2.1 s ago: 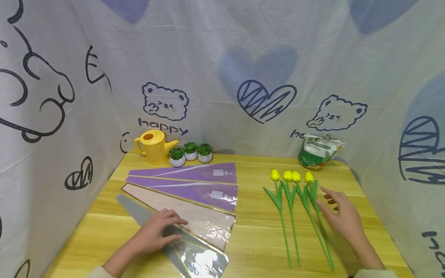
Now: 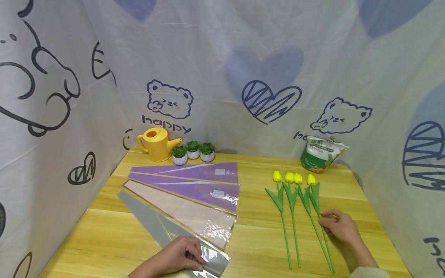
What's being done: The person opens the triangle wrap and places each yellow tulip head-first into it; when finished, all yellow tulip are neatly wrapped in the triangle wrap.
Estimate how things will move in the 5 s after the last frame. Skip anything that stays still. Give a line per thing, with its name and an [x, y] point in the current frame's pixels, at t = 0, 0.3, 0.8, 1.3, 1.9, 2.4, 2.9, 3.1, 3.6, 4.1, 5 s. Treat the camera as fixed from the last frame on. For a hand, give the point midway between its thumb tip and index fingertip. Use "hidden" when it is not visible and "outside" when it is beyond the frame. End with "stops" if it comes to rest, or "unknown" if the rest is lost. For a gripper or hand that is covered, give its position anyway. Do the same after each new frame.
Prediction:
grey triangular flower wrap: [177, 241] [176, 242] [171, 243] [170, 244] stops
left hand: [204, 260] [205, 258] [209, 254] [209, 252] [207, 248] [206, 244] [205, 242] [203, 241] [204, 239] [206, 239] [208, 239]

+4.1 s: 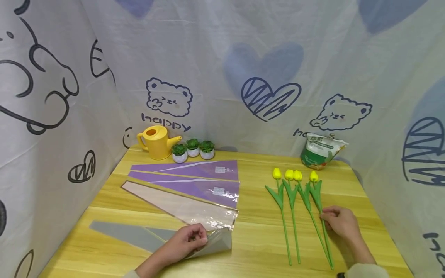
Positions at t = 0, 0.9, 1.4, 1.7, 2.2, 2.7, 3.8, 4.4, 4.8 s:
yellow tulip with narrow leaves: [321, 214] [317, 211] [297, 213] [284, 214] [263, 222] [250, 227] [241, 228] [241, 233] [240, 233]
left hand: [206, 236] [209, 236] [209, 234] [210, 234] [214, 233] [218, 234] [225, 228] stops
right hand: [316, 209] [311, 205] [292, 207] [278, 209] [259, 217] [247, 222] [238, 223] [241, 229] [241, 228]

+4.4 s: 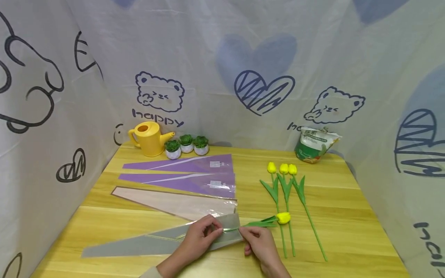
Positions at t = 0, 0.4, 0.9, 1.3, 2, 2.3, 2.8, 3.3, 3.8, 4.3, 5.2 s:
grey triangular flower wrap: [170, 240] [170, 240] [171, 241] [171, 241] [171, 240] [171, 240] [173, 239] [177, 237] [180, 235] [183, 235] [185, 234]
yellow tulip with narrow leaves: [236, 229] [235, 229] [236, 230] [236, 230] [236, 231] [236, 231] [236, 227] [230, 227] [225, 228] [220, 229] [216, 231]
left hand: [221, 225] [221, 226] [222, 226] [222, 226] [222, 226] [222, 227] [223, 228] [225, 226] [229, 225] stops
right hand: [236, 224] [236, 224] [265, 214] [274, 212] [270, 220] [270, 220] [269, 219] [264, 219] [259, 221] [252, 222] [249, 219]

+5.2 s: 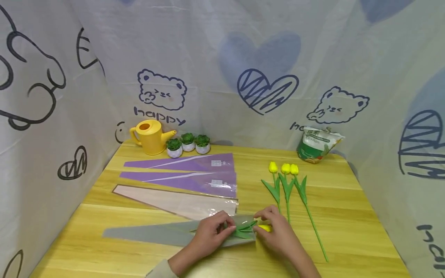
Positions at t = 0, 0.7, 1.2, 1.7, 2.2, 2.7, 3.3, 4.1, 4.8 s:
yellow tulip with narrow leaves: [218, 230] [214, 230] [210, 230] [210, 229] [207, 228] [201, 227] [198, 228] [196, 228] [192, 227]
right hand: [250, 219] [257, 222] [254, 221] [254, 219] [253, 217] [249, 219] [246, 222] [245, 223] [240, 226]

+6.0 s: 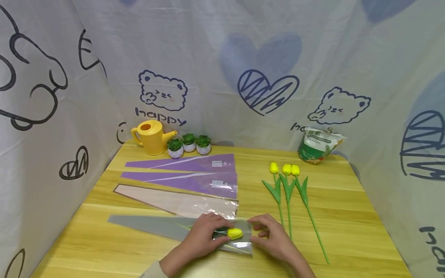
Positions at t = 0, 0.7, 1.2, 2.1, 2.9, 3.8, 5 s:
left hand: [231, 227] [230, 228] [228, 224] [220, 205] [223, 204] stops
right hand: [245, 225] [283, 206] [305, 202] [304, 207] stops

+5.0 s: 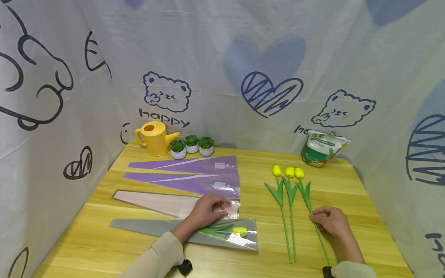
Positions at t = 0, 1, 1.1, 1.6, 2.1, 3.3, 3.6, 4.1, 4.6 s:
yellow tulip with spread leaves: [311, 213] [312, 214] [312, 214] [315, 213] [318, 206] [309, 195] [305, 191] [289, 191] [276, 195]
left hand: [228, 206] [226, 202] [225, 200] [224, 195] [223, 190] [226, 192] [226, 193] [228, 194] [231, 194]
right hand: [305, 212] [305, 211] [305, 211] [309, 209] [312, 201] [304, 189] [300, 187] [284, 187] [270, 191]

